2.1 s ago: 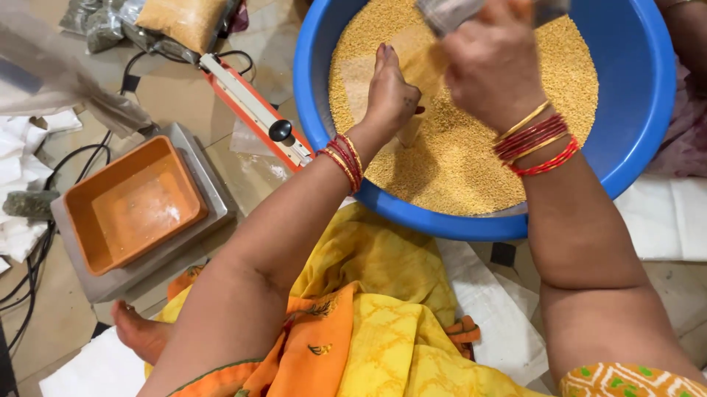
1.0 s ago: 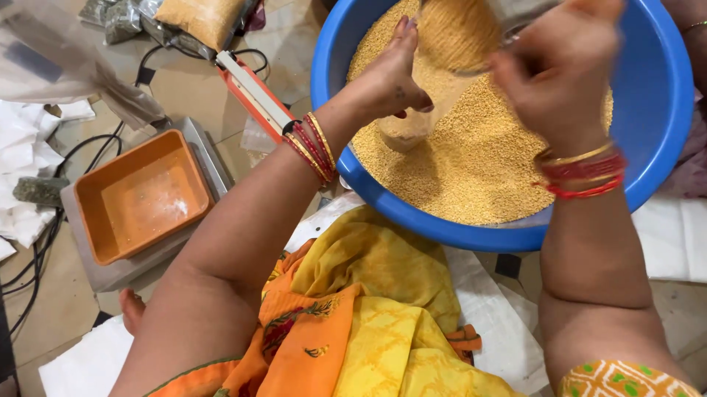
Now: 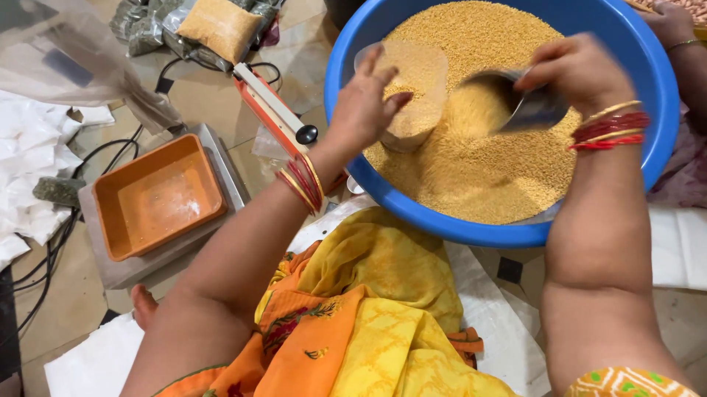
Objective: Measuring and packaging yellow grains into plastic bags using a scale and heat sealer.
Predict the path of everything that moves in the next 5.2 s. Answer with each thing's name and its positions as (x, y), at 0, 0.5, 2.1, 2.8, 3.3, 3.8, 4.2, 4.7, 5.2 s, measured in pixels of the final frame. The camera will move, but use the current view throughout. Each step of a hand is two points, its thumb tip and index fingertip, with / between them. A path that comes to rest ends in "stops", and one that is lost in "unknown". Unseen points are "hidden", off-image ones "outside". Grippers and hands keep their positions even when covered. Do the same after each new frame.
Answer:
steel scoop mug: (515, 101) (465, 45) (478, 106) stops
clear plastic bag of yellow grains: (409, 97) (398, 103) (361, 137) (173, 162) (171, 169) stops
left hand: (405, 104)/(395, 68) (415, 143)/(415, 127) (255, 82)/(249, 86) (158, 170)/(149, 182) (167, 232)/(148, 215) (169, 309)/(157, 325) (171, 306)/(167, 318) (170, 306)/(166, 319) (163, 306)/(159, 321)
right hand: (521, 90)/(518, 85) (481, 72)/(498, 80) (402, 146)/(400, 140) (396, 151)/(415, 153) (412, 139)/(420, 140) (419, 146)/(435, 148) (351, 71)/(347, 81) (151, 141)/(163, 146) (179, 121)/(176, 129)

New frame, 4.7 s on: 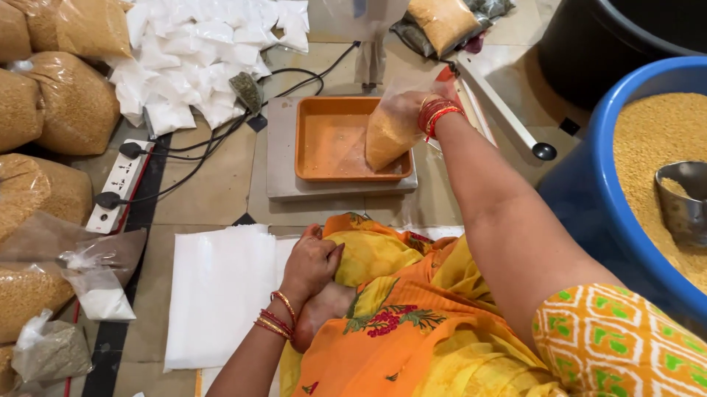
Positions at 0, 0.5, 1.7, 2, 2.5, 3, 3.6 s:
left hand: (342, 247)/(330, 256) (340, 244)/(329, 255) (345, 236)/(339, 243) stops
right hand: (389, 95)/(387, 103) (399, 87)/(396, 93) (560, 105)/(554, 114) (371, 103)/(374, 107) (389, 87)/(385, 95) (592, 51)/(577, 60) (459, 111)/(451, 107)

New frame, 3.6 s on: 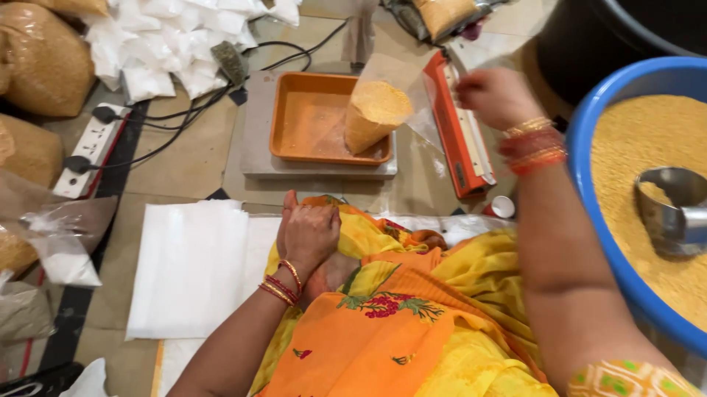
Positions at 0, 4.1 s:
clear plastic bag of yellow grains: (374, 112) (387, 87)
left hand: (337, 213)/(331, 219) (381, 55)/(362, 62)
right hand: (467, 95)/(459, 90) (428, 198)/(425, 197)

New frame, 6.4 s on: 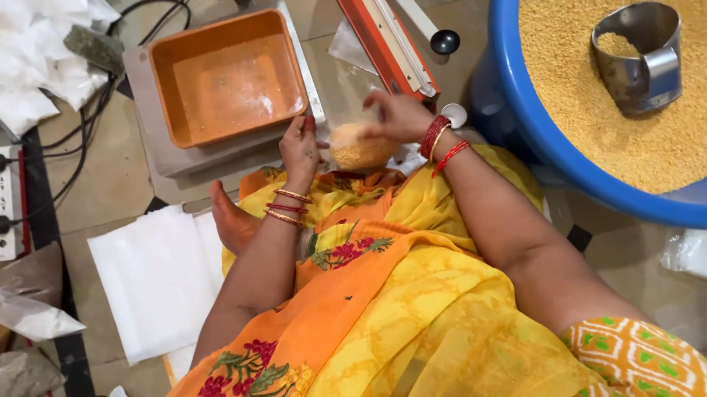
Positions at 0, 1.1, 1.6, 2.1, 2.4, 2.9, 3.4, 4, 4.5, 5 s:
clear plastic bag of yellow grains: (359, 141) (377, 74) (373, 72) (367, 72) (363, 70) (369, 69) stops
orange heat sealer with white lever: (395, 42) (395, 42) (395, 21) (384, 21) (380, 19) (384, 16) (387, 19) (395, 20) (390, 22) (390, 22)
left hand: (311, 115)/(318, 128) (376, 129)/(373, 113) (378, 116)/(365, 111) (384, 114)/(370, 113) (383, 114)/(370, 120) (375, 135)/(374, 140) (367, 137)/(360, 147) stops
right hand: (367, 128)/(377, 108) (433, 50)/(429, 57) (461, 44)/(454, 55) (426, 49)/(436, 41) (416, 46)/(432, 45) (420, 40)/(432, 42) (429, 37)/(433, 45) (433, 61)/(438, 67) (413, 86)/(407, 82) (406, 64)/(393, 91)

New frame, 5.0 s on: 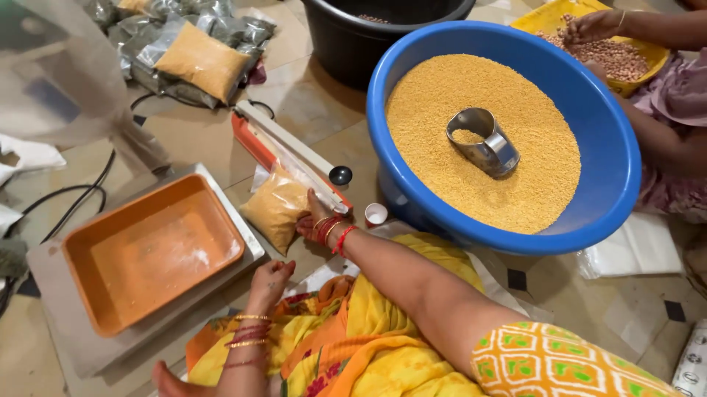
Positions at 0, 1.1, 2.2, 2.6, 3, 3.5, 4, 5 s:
clear plastic bag of yellow grains: (278, 205) (304, 361) (261, 365) hidden hidden hidden hidden hidden
clear plastic bag: hidden hidden hidden hidden hidden outside outside (347, 311)
left hand: (294, 264)/(288, 275) (279, 342)/(278, 319) (233, 370)/(246, 349) outside outside outside outside (332, 368)/(310, 337)
right hand: (307, 193)/(303, 216) (332, 316)/(307, 300) (319, 310)/(301, 326) (327, 308)/(307, 311) (331, 310)/(312, 313) (317, 331)/(298, 332) (276, 340)/(254, 335) (400, 256)/(391, 254)

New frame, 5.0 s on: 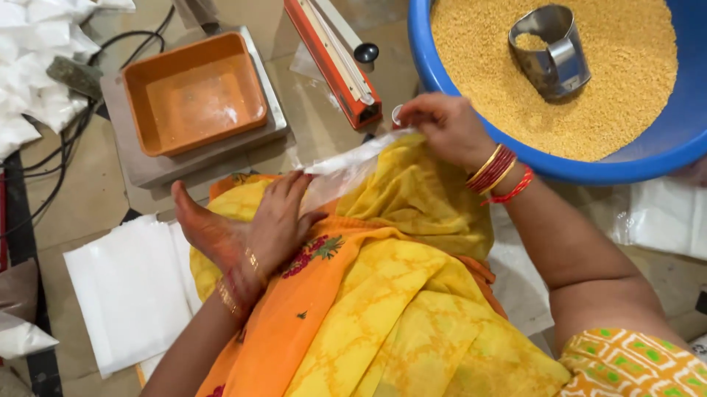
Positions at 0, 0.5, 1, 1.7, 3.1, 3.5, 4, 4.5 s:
steel scoop mug: (549, 52) (549, 52) (550, 42) (579, 66) outside outside (581, 98) outside
clear plastic bag: (348, 168) (357, 157) (368, 158) (358, 167) (463, 19) (482, 36) (523, 6) (534, 8)
left hand: (322, 212)/(308, 180) (336, 183)/(332, 183) (347, 169)/(346, 176) (344, 169)/(344, 181) (522, 43)/(519, 4) (523, 23)/outside outside (548, 36)/outside
right hand: (412, 123)/(402, 117) (579, 49)/(594, 44) (523, 65)/(536, 84) (548, 67)/(556, 62) (581, 25)/(597, 30) (616, 3)/(618, 14) (549, 97)/(545, 94) outside

